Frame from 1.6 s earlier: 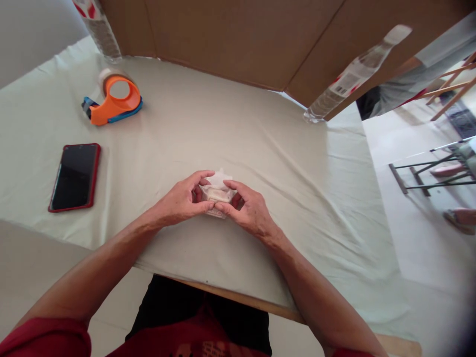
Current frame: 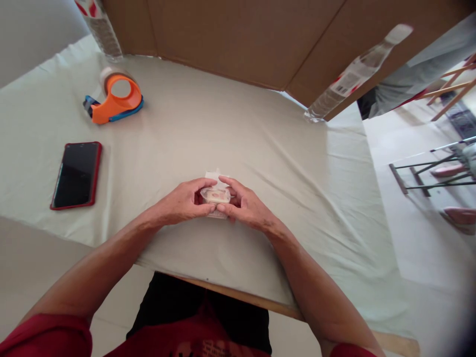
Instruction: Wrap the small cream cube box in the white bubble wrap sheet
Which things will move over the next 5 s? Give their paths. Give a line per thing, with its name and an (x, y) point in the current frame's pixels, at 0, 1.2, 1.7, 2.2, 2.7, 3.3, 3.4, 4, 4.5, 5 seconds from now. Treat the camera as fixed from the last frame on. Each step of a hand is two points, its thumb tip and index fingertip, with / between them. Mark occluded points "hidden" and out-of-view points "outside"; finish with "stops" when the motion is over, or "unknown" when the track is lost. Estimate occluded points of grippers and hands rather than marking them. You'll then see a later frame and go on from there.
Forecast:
left hand: (216, 207)/(220, 186) (215, 203)/(221, 188) (216, 202)/(210, 162) (217, 202)/(216, 165) (219, 199)/(218, 168) (218, 197)/(219, 172) (219, 198)/(219, 173) (220, 196)/(221, 176) (208, 196)/(217, 174) (208, 195)/(218, 176)
right hand: (216, 206)/(216, 177) (222, 183)/(226, 185) (226, 184)/(228, 186) (218, 195)/(220, 183) (221, 196)/(222, 181) (222, 195)/(223, 181) (221, 194)/(222, 183) (223, 192)/(215, 194) (213, 205)/(214, 197) (212, 204)/(208, 195)

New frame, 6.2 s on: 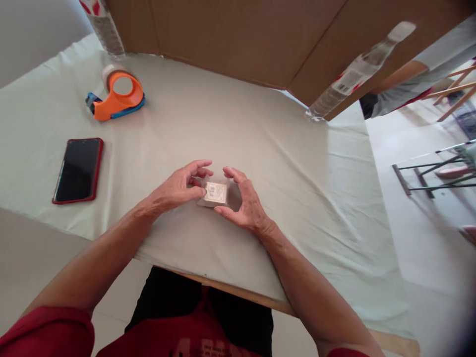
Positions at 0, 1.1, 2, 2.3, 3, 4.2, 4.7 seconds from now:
left hand: (207, 192)/(212, 164) (209, 192)/(217, 169) (191, 181)/(196, 162) (181, 221)/(178, 191) (172, 247)/(171, 217) (204, 191)/(217, 181) (211, 197)/(221, 180)
right hand: (215, 209)/(225, 168) (214, 200)/(212, 188) (248, 199)/(256, 183) (282, 266)/(299, 245) (335, 221)/(344, 213) (217, 183)/(216, 191) (233, 165)/(232, 172)

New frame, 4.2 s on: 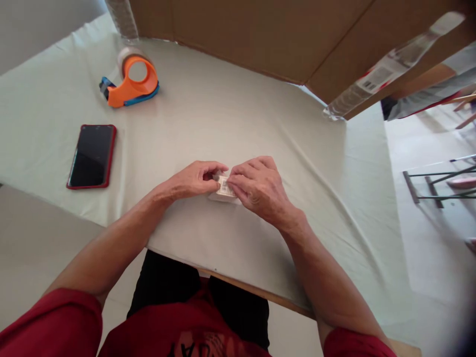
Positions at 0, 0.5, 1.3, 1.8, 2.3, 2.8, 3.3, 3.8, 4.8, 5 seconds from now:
small cream cube box: (226, 186) (231, 195) (224, 199) (233, 189) (233, 189) (233, 189) (231, 189) (316, 201) stops
white bubble wrap sheet: (225, 186) (234, 187) (234, 178) (246, 173) (240, 164) (244, 171) (237, 191) (233, 195) (229, 190) (231, 191)
left hand: (218, 186)/(231, 176) (226, 192)/(236, 175) (226, 176)/(230, 166) (225, 165)/(216, 162) (203, 166)/(203, 164) (222, 170)/(227, 151) (218, 195)/(233, 166) (227, 212)/(229, 174) (223, 190)/(219, 161) (225, 188)/(222, 162)
right hand: (232, 178)/(229, 186) (249, 161)/(248, 168) (234, 176)/(251, 184) (266, 171)/(264, 178) (261, 181)/(272, 160) (249, 194)/(245, 187) (232, 197)/(231, 177) (319, 197)/(334, 176) (245, 177)/(248, 163) (250, 176)/(252, 163)

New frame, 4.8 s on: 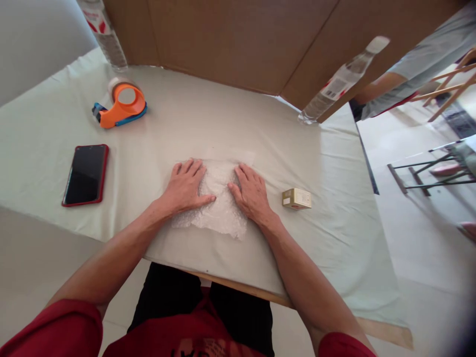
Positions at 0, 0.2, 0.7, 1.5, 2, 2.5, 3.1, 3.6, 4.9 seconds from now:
small cream cube box: (296, 198) (296, 198) (266, 195) (218, 190) stops
white bubble wrap sheet: (215, 194) (217, 195) (214, 199) (214, 199) (214, 199) (214, 199) (218, 188) (220, 174) (217, 175)
left hand: (211, 195)/(206, 169) (212, 193)/(208, 170) (213, 211)/(218, 183) (194, 193)/(212, 165) (195, 195)/(214, 170) (205, 223)/(205, 206) (198, 197)/(202, 198) (202, 187)/(202, 187) (214, 185)/(208, 188)
right hand: (230, 182)/(233, 169) (234, 180)/(236, 168) (260, 185)/(257, 168) (217, 197)/(207, 174) (214, 196)/(210, 177) (215, 198)/(213, 177) (221, 187)/(223, 154) (224, 199)/(220, 180) (228, 185)/(233, 185)

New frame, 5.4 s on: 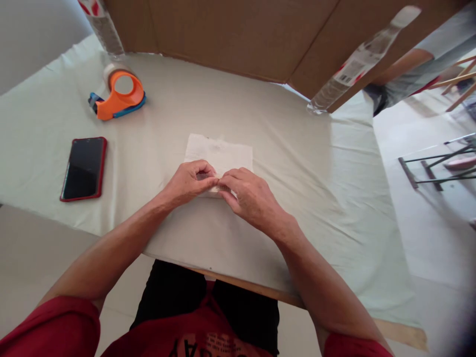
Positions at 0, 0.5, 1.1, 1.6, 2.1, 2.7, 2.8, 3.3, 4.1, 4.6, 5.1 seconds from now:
small cream cube box: (216, 186) hidden hidden hidden hidden hidden hidden (227, 185) (224, 185) (226, 186) hidden
white bubble wrap sheet: (219, 165) (217, 164) (213, 167) (219, 162) (221, 163) (234, 164) (235, 164) (235, 172) (233, 169) (230, 168) (227, 166)
left hand: (219, 179)/(213, 180) (201, 177)/(201, 173) (195, 179)/(183, 172) (192, 177)/(180, 177) (203, 178)/(196, 177) (214, 184)/(218, 179) (216, 185)/(220, 182) (215, 184)/(220, 183) (215, 185)/(222, 181) (216, 185)/(223, 183) (214, 187)/(226, 165)
right hand: (222, 191)/(217, 188) (220, 190)/(212, 186) (218, 190)/(210, 188) (219, 190)/(211, 188) (217, 190)/(210, 188) (226, 188)/(214, 167) (231, 187)/(215, 165) (252, 174)/(242, 165) (236, 180)/(250, 159) (229, 174)/(243, 153) (227, 190)/(231, 162)

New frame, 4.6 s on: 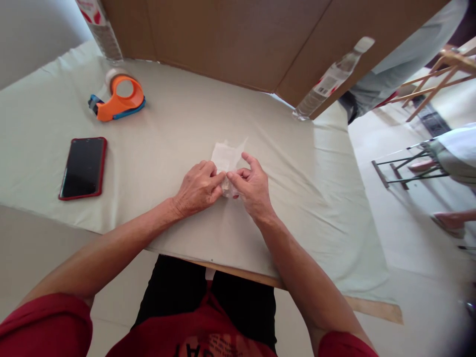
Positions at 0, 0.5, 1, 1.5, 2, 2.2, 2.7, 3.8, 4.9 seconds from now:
white bubble wrap sheet: (228, 167) (226, 165) (224, 163) (225, 164) (222, 167) (223, 166) (222, 167) (224, 162) (220, 189)
left hand: (216, 182)/(222, 181) (214, 184)/(225, 164) (219, 183)/(224, 168) (219, 183)/(224, 179) (219, 183)/(228, 176) (220, 182)/(228, 176) (221, 182)/(227, 176) (219, 182)/(226, 175) (222, 186)/(217, 175)
right hand: (228, 171)/(240, 153) (227, 186)/(229, 161) (232, 185)/(229, 160) (237, 162)/(228, 162) (227, 163)/(219, 162) (236, 151)/(234, 140) (222, 150)/(228, 152) (225, 150)/(227, 149) (223, 194)/(220, 193)

